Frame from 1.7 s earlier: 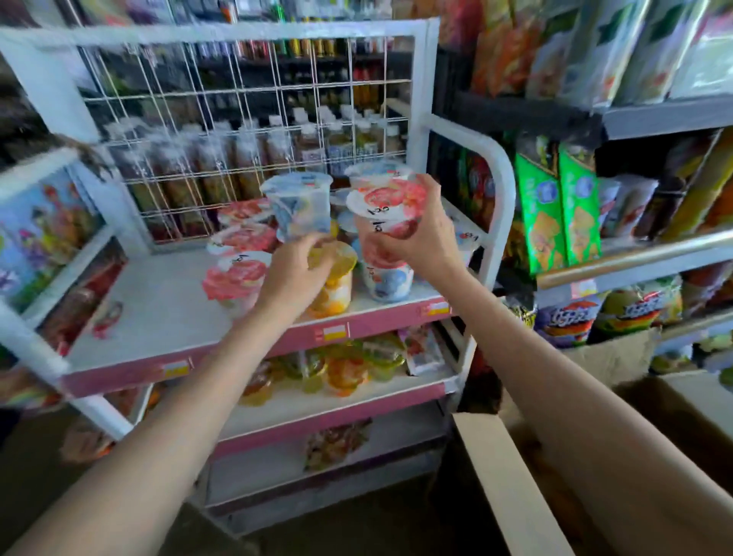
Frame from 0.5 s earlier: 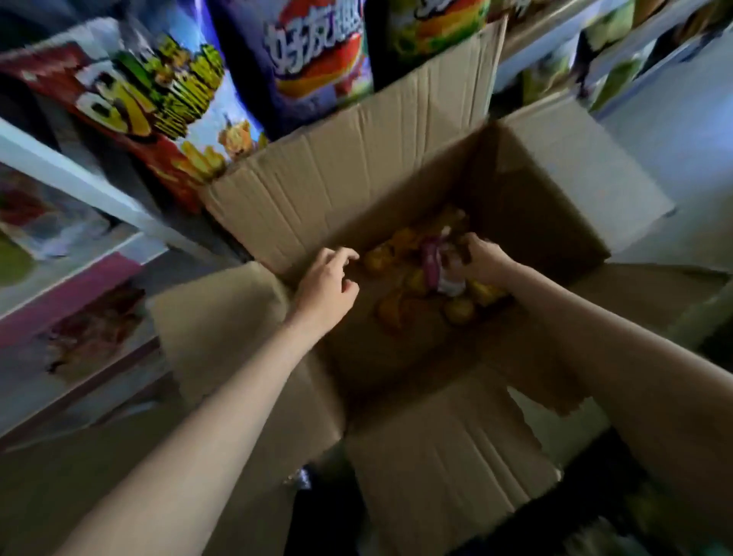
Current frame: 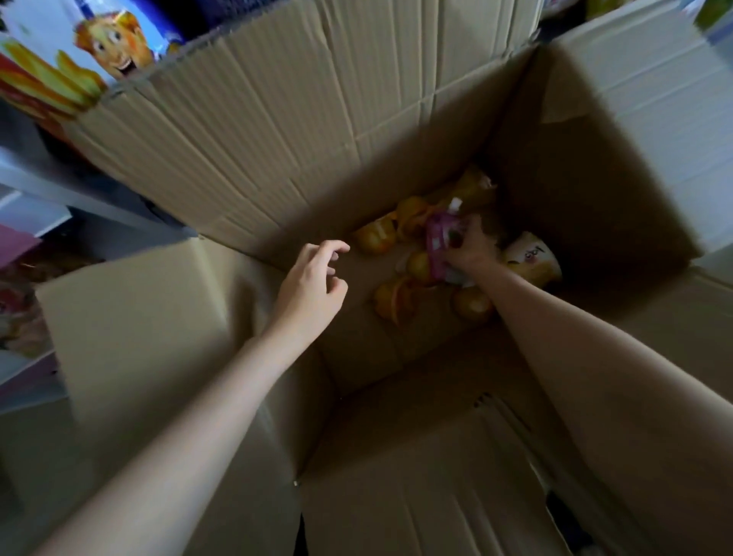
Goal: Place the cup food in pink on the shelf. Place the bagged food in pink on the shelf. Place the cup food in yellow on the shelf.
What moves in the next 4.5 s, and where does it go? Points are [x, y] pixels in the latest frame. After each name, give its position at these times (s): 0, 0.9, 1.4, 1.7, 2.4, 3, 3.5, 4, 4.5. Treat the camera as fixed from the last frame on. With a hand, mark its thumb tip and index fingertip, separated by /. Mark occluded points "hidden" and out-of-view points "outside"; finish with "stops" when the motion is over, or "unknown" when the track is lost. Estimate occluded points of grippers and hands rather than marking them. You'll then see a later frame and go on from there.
pink spouted pouch: [444, 243] outside outside outside outside stops
small orange jelly cup: [395, 300] [395, 300] [395, 300] [395, 300] [395, 300] [390, 301] [363, 293] [291, 249] outside
small orange jelly cup: [420, 267] [420, 267] [420, 267] [420, 267] [420, 267] [420, 267] [421, 268] [421, 269] [64, 325]
left hand: [335, 275]/[347, 244] outside outside outside outside [286, 280]/[302, 243] [355, 332]/[361, 239] [318, 280]/[271, 218] outside
right hand: [432, 250]/[462, 220] outside outside outside [134, 257]/[127, 199] [391, 305]/[388, 268] [345, 261]/[350, 272] [404, 276]/[406, 260] [98, 368]/[119, 215]

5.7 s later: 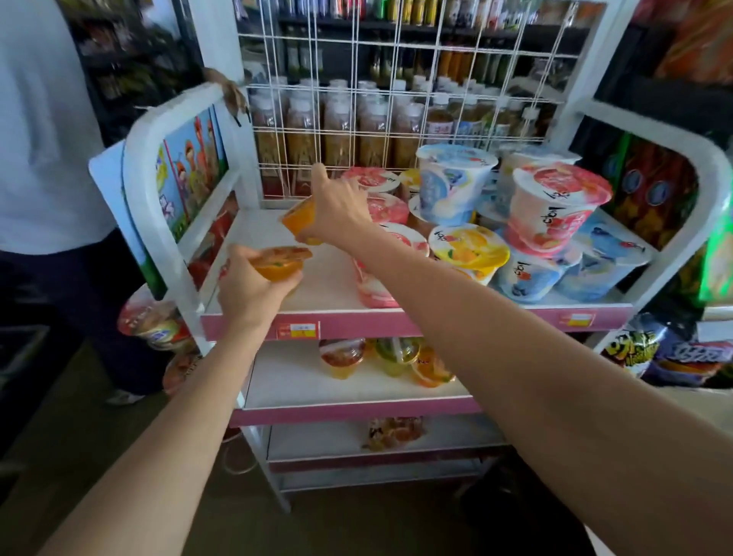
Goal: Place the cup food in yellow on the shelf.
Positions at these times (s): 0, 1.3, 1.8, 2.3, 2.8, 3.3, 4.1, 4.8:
small orange jelly cup: [278, 266] [270, 210] stops
small orange jelly cup: [302, 218] [315, 203] stops
small orange jelly cup: [665, 488] [665, 488] [665, 488] [643, 488] [649, 532] [639, 510] [655, 460] [328, 409]
tall yellow jelly cup: [690, 492] [690, 492] [690, 492] [690, 492] [690, 492] [684, 497] [723, 457] [377, 378]
left hand: [302, 269]/[261, 253] [462, 307]/[473, 278] [663, 455]/[671, 433] [628, 491]/[634, 471] [653, 528]/[639, 490] [647, 512]/[627, 487] [656, 453]/[658, 449] [320, 402]/[316, 400]
right hand: [301, 234]/[316, 185] [590, 320]/[582, 310] [731, 504]/outside [649, 501]/[645, 472] [659, 536]/[655, 520] [678, 502]/[674, 472] [727, 486]/outside [395, 406]/[376, 365]

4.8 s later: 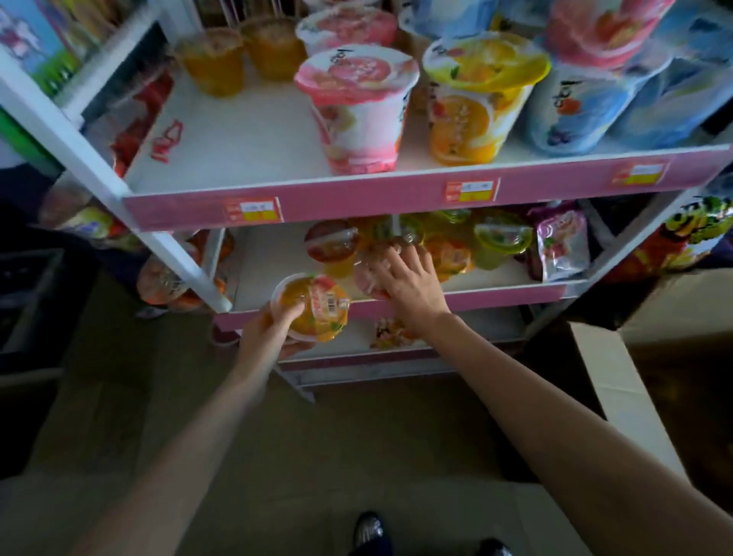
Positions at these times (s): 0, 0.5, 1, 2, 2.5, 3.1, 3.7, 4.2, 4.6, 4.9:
small orange jelly cup: [312, 307] [283, 304] [251, 306] [204, 41] hidden hidden hidden hidden hidden hidden
tall yellow jelly cup: [372, 273] [303, 239] stops
small orange jelly cup: [726, 468] [726, 468] [726, 468] [726, 468] [726, 468] [726, 460] [698, 432] [694, 390] [704, 391] outside
small orange jelly cup: [674, 385] [674, 385] [674, 385] [674, 385] [674, 385] [674, 385] [674, 385] [708, 395] [713, 402] outside
yellow jelly cup with red lid: [333, 244] [336, 255] [345, 258] stops
left hand: [300, 300]/[297, 299] [277, 296]/[279, 289] [263, 291]/[265, 284] [200, 46]/[166, 35] [660, 282]/[700, 244] [688, 381]/[689, 361] [692, 406]/[698, 375] [715, 415]/[704, 362] [723, 418]/[723, 365] outside
right hand: [394, 303]/[369, 258] [349, 306]/[346, 257] [352, 249]/[355, 239] [255, 34]/outside outside outside/[722, 445] [720, 442]/[698, 412] [702, 401]/[697, 378] [706, 409]/[709, 383] outside

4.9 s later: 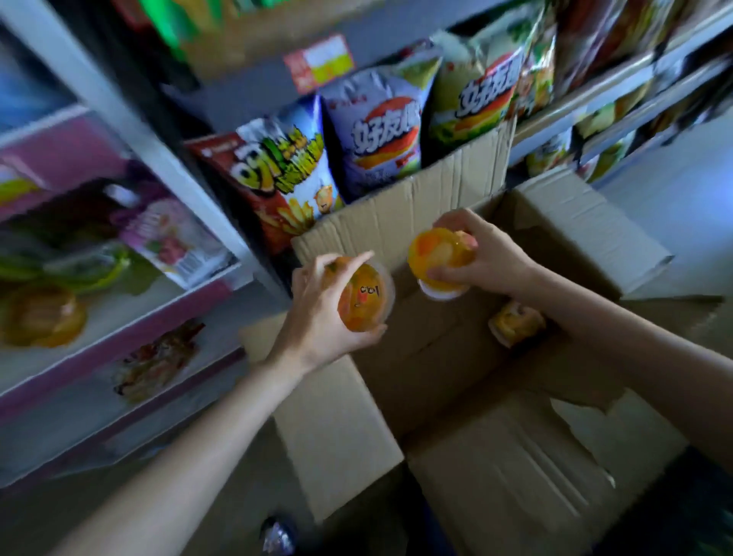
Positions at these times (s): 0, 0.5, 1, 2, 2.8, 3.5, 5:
small orange jelly cup: [361, 295] hidden outside outside stops
small orange jelly cup: [441, 259] outside outside outside stops
large yellow and white jelly cup: [517, 323] [517, 323] [517, 323] [517, 323] [508, 324] [425, 283] hidden

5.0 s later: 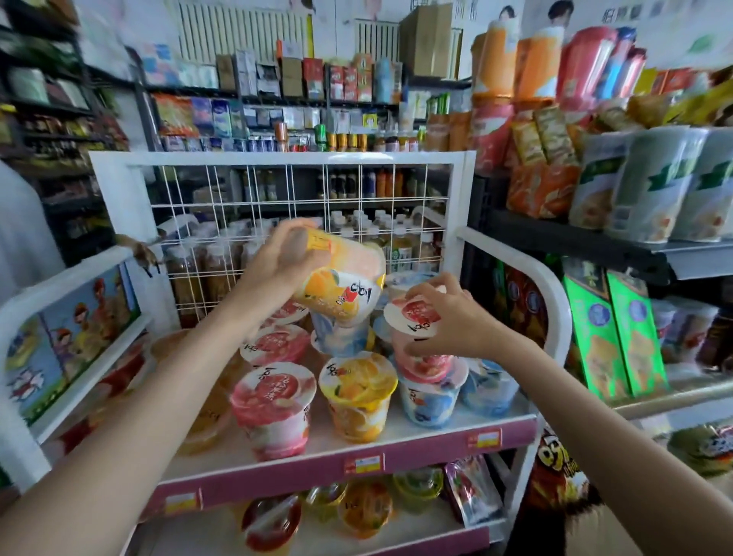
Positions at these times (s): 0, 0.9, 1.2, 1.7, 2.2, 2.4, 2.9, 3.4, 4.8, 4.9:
large pink jelly cup: [419, 338] [314, 244] [320, 271] [329, 259] stops
large yellow and white jelly cup: [334, 276] [270, 300] [273, 293] [265, 286] stops
large blue jelly cup: [408, 283] [408, 283] [408, 283] [408, 283] [417, 277] [412, 244] [430, 278] [435, 273] [435, 265] [435, 265]
large blue jelly cup: [432, 395] [432, 395] [432, 395] [432, 395] [432, 395] [432, 395] [432, 395] [432, 395] [390, 275] [392, 280]
large light blue jelly cup: [341, 334] [341, 334] [341, 334] [341, 334] [343, 320] stops
left hand: [340, 251]/[331, 229] [294, 282]/[286, 257] [290, 279]/[272, 254] [297, 263]/[300, 248] [370, 304]/[363, 271] [370, 298]/[358, 262] [371, 299]/[370, 279] [369, 301]/[369, 282] [408, 271]/[405, 232] [404, 282]/[408, 243]
right hand: [402, 350]/[404, 295] [295, 245]/[321, 217] [309, 279]/[331, 247] [353, 247]/[365, 245] [407, 290]/[411, 243] [403, 261]/[441, 235] [419, 304]/[453, 261] [453, 286]/[454, 253] [426, 282]/[431, 254] [436, 284]/[436, 261]

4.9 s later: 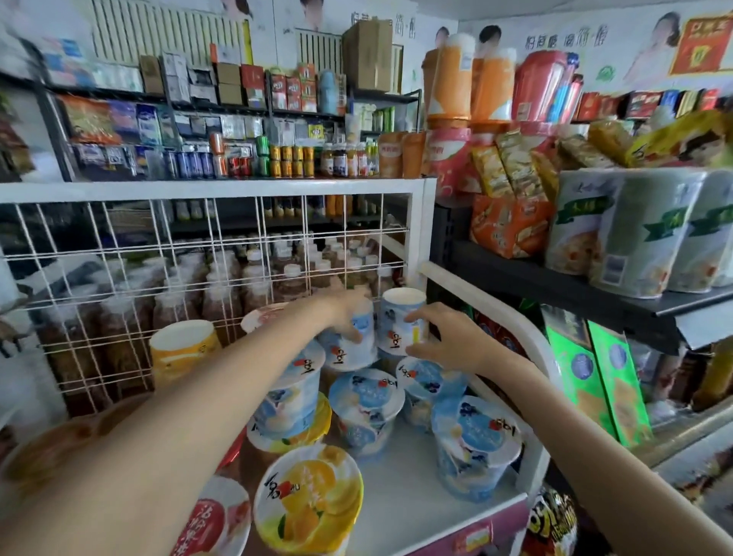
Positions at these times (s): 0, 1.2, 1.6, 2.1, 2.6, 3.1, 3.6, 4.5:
large pink jelly cup: [263, 318] [263, 318] [263, 318] [263, 318] [263, 318] [263, 318] [263, 318] [266, 344]
large yellow and white jelly cup: [184, 350] [184, 350] [184, 350] [184, 350] [184, 350] [184, 350] [184, 350] [194, 362]
large blue jelly cup: [474, 445] [417, 320] [421, 354] [433, 356] stops
large light blue jelly cup: [287, 392] [287, 392] [287, 392] [282, 387] [327, 349] [369, 330] [369, 376] [375, 354]
left hand: [364, 337]/[365, 286] [399, 320]/[405, 290] [342, 349]/[347, 328] [327, 378]/[325, 334] [345, 298]/[324, 268] [302, 331]/[297, 310] [253, 377]/[262, 336] [193, 371]/[167, 317]
right hand: [403, 343]/[401, 312] [401, 360]/[440, 288] [399, 382]/[441, 312] [431, 374]/[440, 323] [321, 367]/[350, 281] [353, 314]/[384, 263] [315, 357]/[320, 309] [257, 358]/[281, 312]

